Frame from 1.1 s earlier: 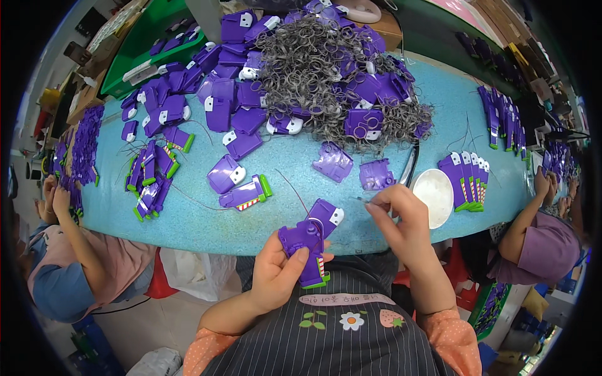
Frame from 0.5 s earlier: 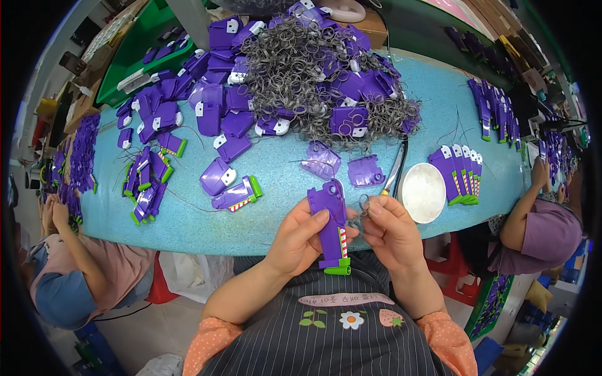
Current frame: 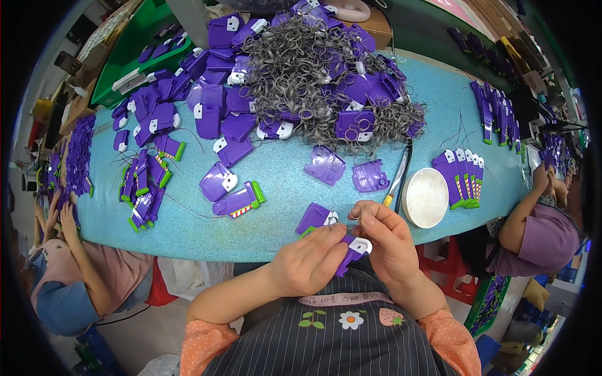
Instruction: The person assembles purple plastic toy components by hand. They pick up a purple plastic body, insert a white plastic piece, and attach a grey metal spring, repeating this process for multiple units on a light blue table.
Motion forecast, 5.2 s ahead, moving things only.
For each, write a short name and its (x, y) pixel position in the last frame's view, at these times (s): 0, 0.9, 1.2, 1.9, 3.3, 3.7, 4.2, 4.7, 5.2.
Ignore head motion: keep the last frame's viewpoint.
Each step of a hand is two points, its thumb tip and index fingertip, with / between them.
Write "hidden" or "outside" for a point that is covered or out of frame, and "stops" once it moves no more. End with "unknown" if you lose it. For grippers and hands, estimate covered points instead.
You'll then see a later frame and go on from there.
purple toy wing with green tip: (337, 252) (329, 266) (333, 265) (322, 279) (326, 294) (325, 290) (332, 278) (323, 262) (331, 264)
purple cover with white corner: (316, 219) (316, 219) (316, 219) (316, 219) (330, 274) (330, 269) (332, 270) (314, 253) (330, 260)
grey metal spring: (356, 215) (428, 224) (355, 253) (338, 261) hidden hidden hidden hidden hidden
left hand: (338, 255)/(342, 243) (328, 268)/(338, 242) (332, 272)/(343, 244) (319, 284)/(335, 260) (327, 299)/(336, 263) (325, 281)/(331, 262) (328, 283)/(332, 265) (307, 257)/(311, 243) (332, 274)/(332, 256)
right hand: (368, 217)/(364, 222) (435, 235)/(436, 234) (367, 256)/(368, 253) (353, 259)/(343, 248) (340, 272)/(334, 256) (339, 267)/(343, 235) (342, 278)/(351, 269) (335, 281)/(337, 272) (339, 274)/(343, 261)

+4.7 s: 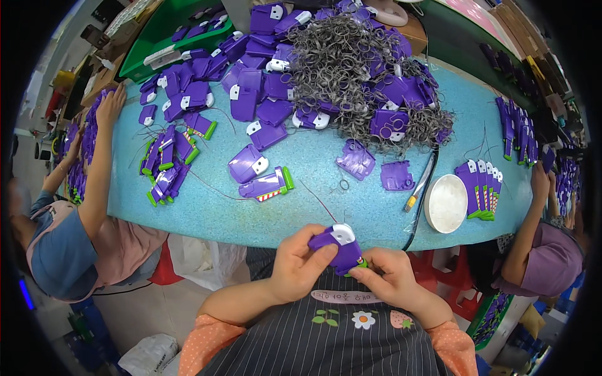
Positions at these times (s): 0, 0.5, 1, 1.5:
purple toy wing with green tip: (342, 254) (350, 256) (468, 184) (485, 182)
purple cover with white corner: (335, 243) (350, 252) (465, 172) (483, 173)
purple cover with white corner: (247, 164) (247, 164) (244, 164) (308, 231)
stack of assembled purple toy wings: (481, 188) (481, 188) (481, 188) (501, 182)
left hand: (329, 247)/(333, 233) (350, 266)/(352, 248) (245, 167)/(233, 146) (306, 232)/(315, 215)
right hand: (352, 274)/(354, 265) (357, 267)/(361, 255) (470, 181)/(474, 176) (484, 184)/(500, 181)

